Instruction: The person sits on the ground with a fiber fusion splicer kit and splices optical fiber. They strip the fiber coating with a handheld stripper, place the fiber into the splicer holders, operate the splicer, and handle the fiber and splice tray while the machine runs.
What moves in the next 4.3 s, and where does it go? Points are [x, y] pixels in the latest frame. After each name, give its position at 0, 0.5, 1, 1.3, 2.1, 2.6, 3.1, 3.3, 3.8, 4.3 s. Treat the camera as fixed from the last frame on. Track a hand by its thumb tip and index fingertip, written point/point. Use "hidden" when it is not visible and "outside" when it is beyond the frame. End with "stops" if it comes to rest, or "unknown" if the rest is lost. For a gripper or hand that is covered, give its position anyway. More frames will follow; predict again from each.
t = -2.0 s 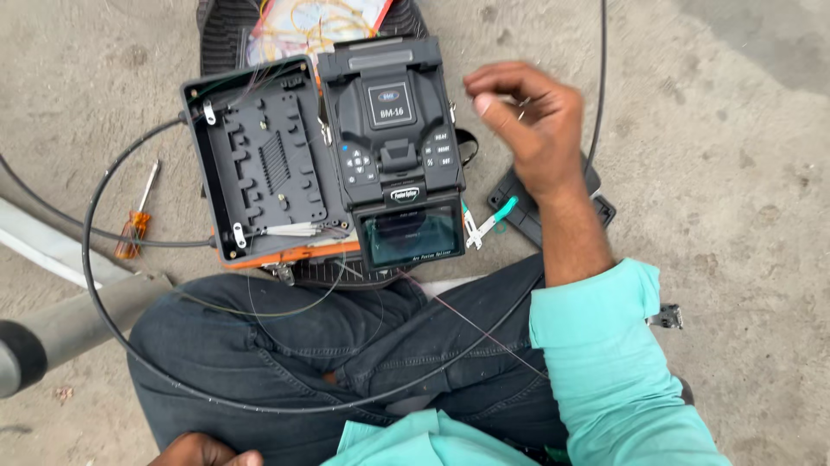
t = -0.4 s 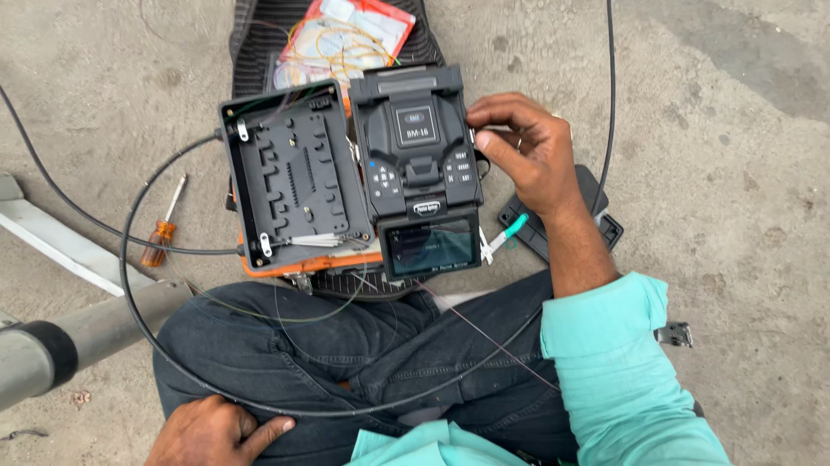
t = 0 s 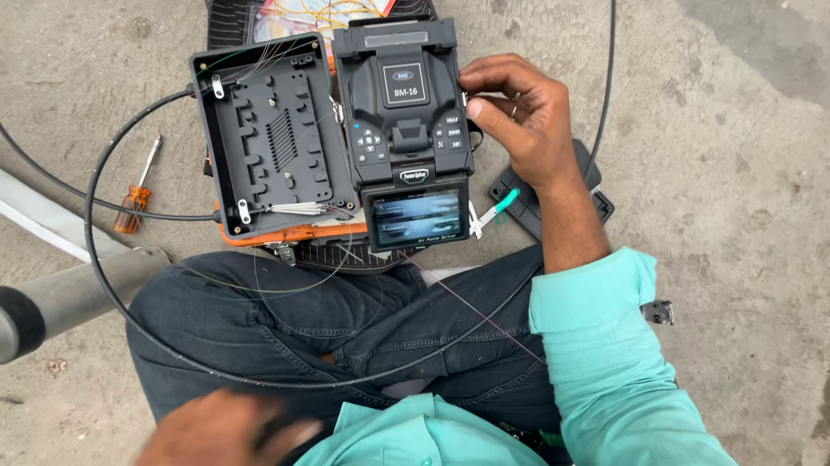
black fusion splicer wind cover: [405, 93] [405, 93] [451, 101] [469, 105] [569, 126] stops
dark green-handled fiber stripper: [532, 438] [532, 438] [532, 438] [532, 438] [532, 438] [532, 438] [532, 438] [547, 435] [666, 387] [644, 364]
thin green optical fiber: [467, 98] [541, 126] [571, 121] [592, 110] outside outside outside outside outside outside
left hand: [304, 412]/[274, 404] [504, 332]/[493, 318] [517, 144]/[507, 102] [572, 102]/[559, 63] [635, 33]/[629, 9] outside outside outside outside outside
right hand: [474, 107]/[468, 85] [545, 135]/[541, 114] [563, 121]/[574, 105] [591, 117]/[596, 102] outside outside outside outside outside outside

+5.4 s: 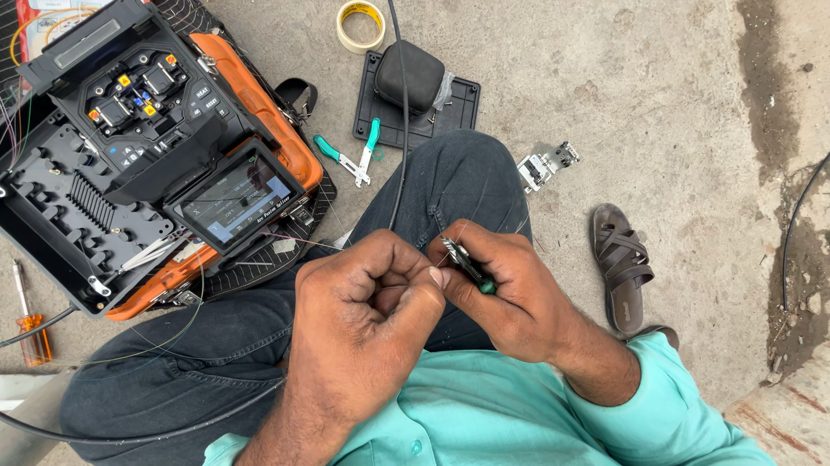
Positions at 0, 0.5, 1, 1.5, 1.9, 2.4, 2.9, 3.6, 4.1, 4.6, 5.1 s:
dark green-handled fiber stripper: [467, 265] [477, 251] [548, 204] [586, 228] [478, 318] [504, 316] stops
silver fiber cleaver: [543, 167] [543, 167] [543, 167] [543, 167] [543, 167] [545, 162] [592, 157] [456, 224] [465, 229] [472, 233] [470, 233]
thin green optical fiber: [440, 264] [452, 256] [449, 247] [452, 259] [452, 238] [488, 210] [478, 187] [453, 232] [464, 236] [457, 242] [459, 243]
left hand: [432, 280]/[422, 293] [447, 271]/[431, 276] [437, 263]/[425, 264] [439, 282]/[434, 278] [437, 250]/[436, 235] [461, 221]/[459, 200] [457, 204]/[453, 180] [446, 256]/[446, 225] [458, 263]/[461, 232] [451, 249]/[422, 199] [448, 256]/[470, 218]
right hand: [438, 276]/[441, 274] [451, 255]/[447, 249] [483, 255]/[482, 228] [523, 246]/[523, 241] [486, 324]/[492, 288] [519, 153]/[563, 139] [612, 162]/[616, 96] [478, 263]/[473, 169] [490, 252]/[487, 173] [491, 242]/[491, 173] [492, 279]/[487, 177]

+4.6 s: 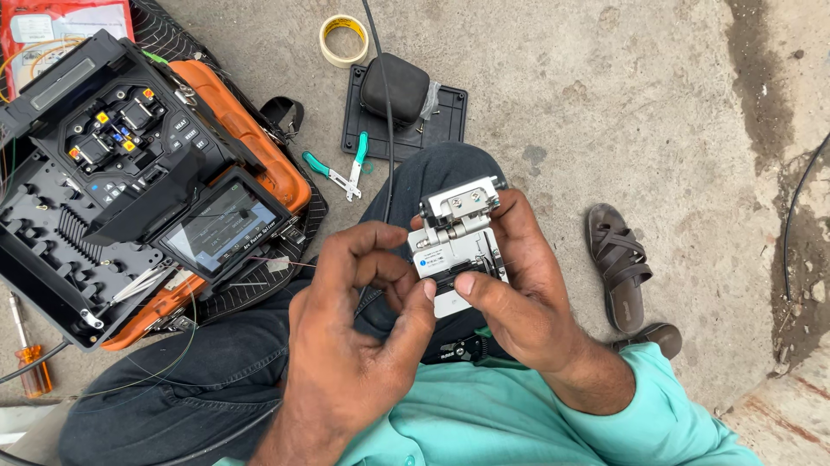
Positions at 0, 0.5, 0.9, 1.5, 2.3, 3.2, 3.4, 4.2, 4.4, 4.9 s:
silver fiber cleaver: [456, 256] [456, 258] [459, 269] [478, 252] [479, 237] [589, 130] [550, 151] [555, 140] stops
thin green optical fiber: [431, 278] [430, 283] [382, 284] [404, 283] [434, 283] [418, 184] [383, 163] [249, 87] [162, 23] outside
left hand: [425, 286]/[393, 236] [421, 295]/[439, 259] [425, 294]/[424, 217] [490, 319]/[478, 269] [466, 211]/[431, 142] [395, 203]/[394, 190] [374, 182]/[372, 168] [277, 135]/[222, 68] [150, 52]/[134, 19] [38, 41]/outside
right hand: [466, 276]/[465, 204] [469, 315]/[461, 208] [471, 328]/[459, 218] [508, 332]/[490, 191] [476, 295]/[491, 174] [545, 149]/[594, 97] [519, 154]/[568, 108] [268, 103]/[241, 59] [213, 74]/[187, 37] outside

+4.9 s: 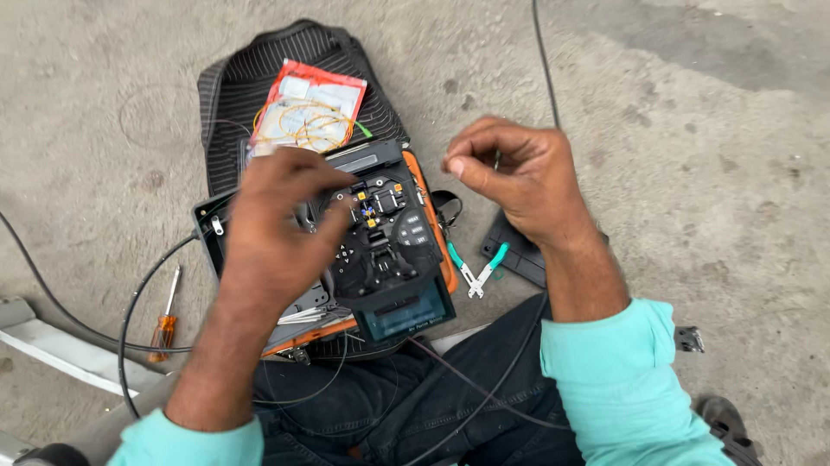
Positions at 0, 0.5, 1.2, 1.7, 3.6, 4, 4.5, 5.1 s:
thin green optical fiber: [444, 163] [433, 173] [412, 166] [412, 166] hidden hidden hidden hidden
left hand: [353, 206]/[347, 176] [381, 185]/[369, 177] [366, 159]/[368, 151] [365, 160]/[365, 153] outside outside outside outside
right hand: [452, 168]/[453, 162] [449, 168]/[448, 163] [421, 171]/[419, 162] [422, 171]/[421, 162] [469, 179]/[464, 172] [473, 189]/[467, 181] [466, 185]/[462, 180] [477, 179]/[483, 148]

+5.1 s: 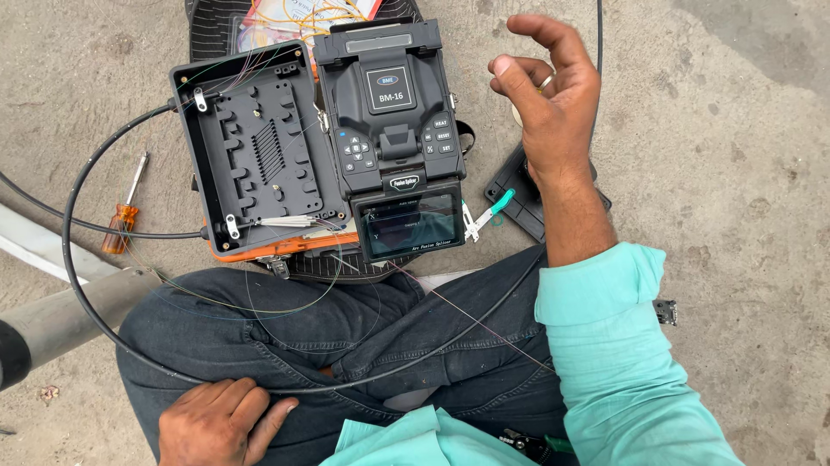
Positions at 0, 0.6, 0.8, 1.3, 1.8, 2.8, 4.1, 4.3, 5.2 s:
left hand: [296, 402]/[258, 408] [291, 402]/[257, 407] [289, 405]/[252, 414] [458, 353]/[430, 308] [460, 334]/[430, 301] [454, 327]/[427, 300] [453, 322]/[430, 296] [451, 319]/[427, 295] [460, 383]/[426, 378]
right hand: [504, 68]/[519, 30] [495, 69]/[493, 51] [480, 81]/[480, 53] [482, 89]/[457, 70] [482, 96]/[457, 70] [478, 102]/[455, 72] stops

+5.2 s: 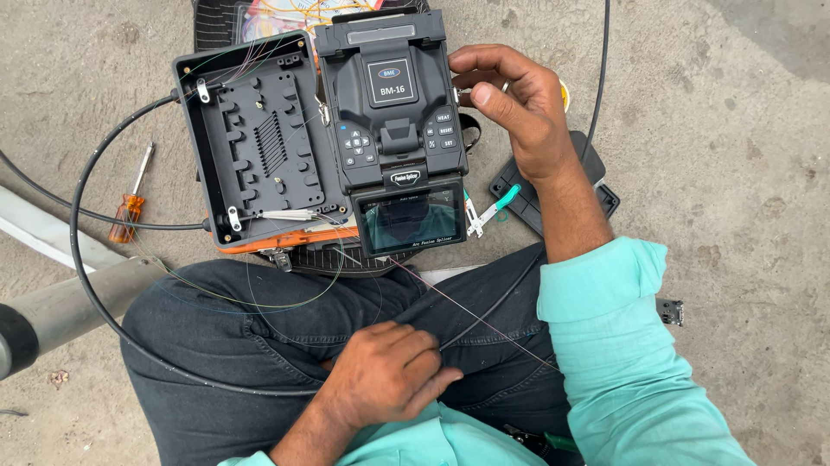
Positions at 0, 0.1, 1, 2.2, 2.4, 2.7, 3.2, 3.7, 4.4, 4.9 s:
thin pale blue optical fiber: hidden hidden hidden [315, 438] [328, 453] [338, 452] [323, 371] [306, 420] [354, 379] hidden
clear splice protection sleeve: [348, 258] [348, 258] [348, 258] [348, 258] [348, 258] [355, 295] [371, 380] [303, 344] [268, 156] [340, 244]
left hand: [458, 379]/[424, 372] [454, 374]/[418, 370] [227, 283]/[181, 267] [259, 398]/[271, 361] [317, 353]/[327, 321] [339, 354]/[338, 352] [363, 441]/[370, 424] [263, 465]/[256, 447] [226, 218]/[238, 211] [302, 301]/[310, 256]
right hand: [476, 96]/[456, 63] [477, 97]/[456, 63] [413, 278]/[404, 216] outside outside outside [414, 437]/[395, 367] [347, 452]/[333, 393] [349, 457]/[344, 442] [424, 367]/[429, 304]

